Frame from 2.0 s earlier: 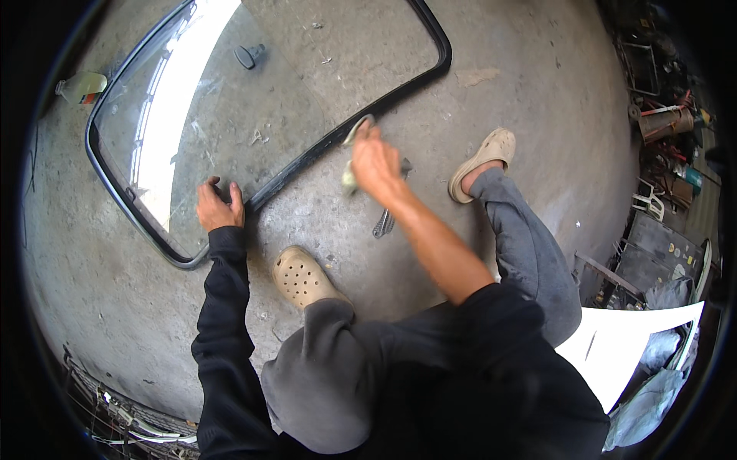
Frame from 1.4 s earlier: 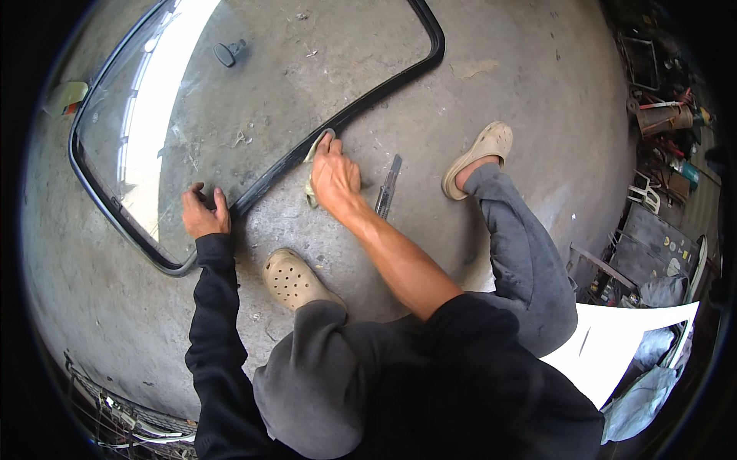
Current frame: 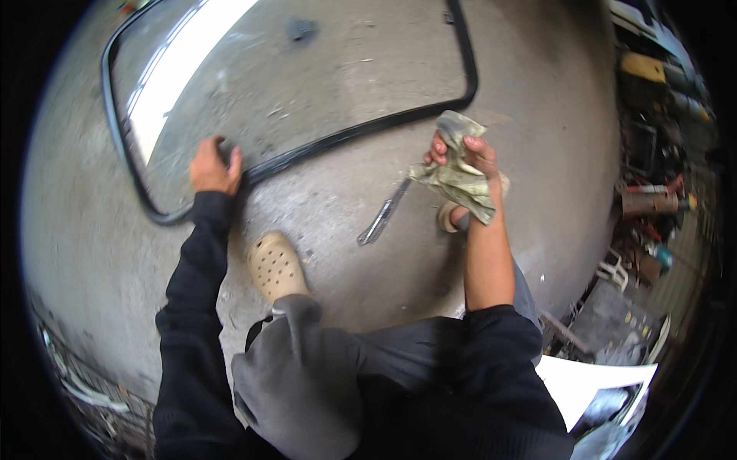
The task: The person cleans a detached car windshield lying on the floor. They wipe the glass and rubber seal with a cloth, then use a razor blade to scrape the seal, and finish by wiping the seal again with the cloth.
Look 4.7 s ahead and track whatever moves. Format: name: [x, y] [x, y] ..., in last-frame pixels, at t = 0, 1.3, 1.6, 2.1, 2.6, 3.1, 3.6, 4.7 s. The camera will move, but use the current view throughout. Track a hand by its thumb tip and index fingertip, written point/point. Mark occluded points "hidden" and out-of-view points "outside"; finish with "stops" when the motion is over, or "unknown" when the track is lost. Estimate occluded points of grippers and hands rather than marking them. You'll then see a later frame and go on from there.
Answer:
pale green cleaning cloth: [457, 170] [354, 172] [353, 168] [334, 160] [343, 134] [339, 135] [342, 139] [355, 138]
right hand: [461, 138]/[443, 128] [324, 167]/[332, 149] [326, 170]/[326, 148] [331, 161]/[311, 151] [338, 136]/[316, 141] [337, 135]/[314, 145] [340, 141]/[314, 151] [340, 140]/[316, 149]

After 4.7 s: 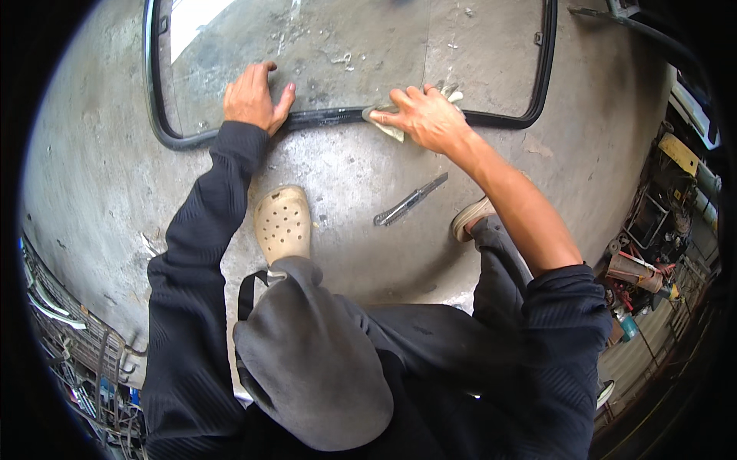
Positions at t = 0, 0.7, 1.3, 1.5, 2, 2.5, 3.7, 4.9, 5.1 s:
pale green cleaning cloth: [410, 116] [412, 122] [411, 118] [357, 115] [360, 114] [369, 124] [377, 124] [354, 128] [360, 126]
right hand: [395, 113]/[364, 113] [403, 124]/[376, 116] [399, 120]/[373, 112] [344, 120]/[321, 112] [346, 123]/[323, 114] [357, 130]/[333, 118] [359, 129]/[337, 118] [346, 131]/[325, 122] [346, 131]/[323, 122]

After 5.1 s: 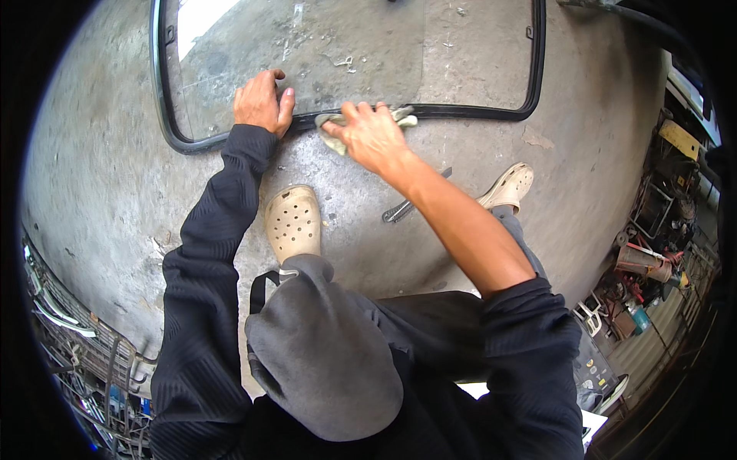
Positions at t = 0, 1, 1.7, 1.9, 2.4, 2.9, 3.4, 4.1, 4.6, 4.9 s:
pale green cleaning cloth: [362, 127] [367, 129] [377, 124] [322, 132] [354, 130] [358, 135] [340, 141] [345, 131] [347, 133] [359, 134]
right hand: [349, 132]/[326, 124] [348, 136]/[327, 128] [349, 132]/[339, 119] [310, 141]/[295, 123] [332, 141]/[322, 124] [326, 145]/[325, 131] [319, 146]/[308, 126] [327, 138]/[304, 123] [329, 136]/[306, 122] [333, 141]/[318, 128]

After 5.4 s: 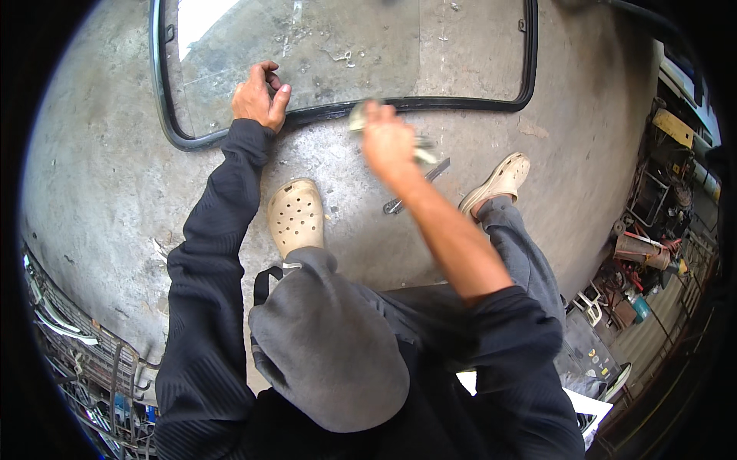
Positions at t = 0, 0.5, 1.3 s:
pale green cleaning cloth: [387, 132] [439, 122] [416, 59]
left hand: [285, 87]/[273, 67] [283, 85]/[271, 66] [366, 45]/[376, 25]
right hand: [372, 130]/[371, 111] [444, 118]/[443, 97] outside/[377, 3]

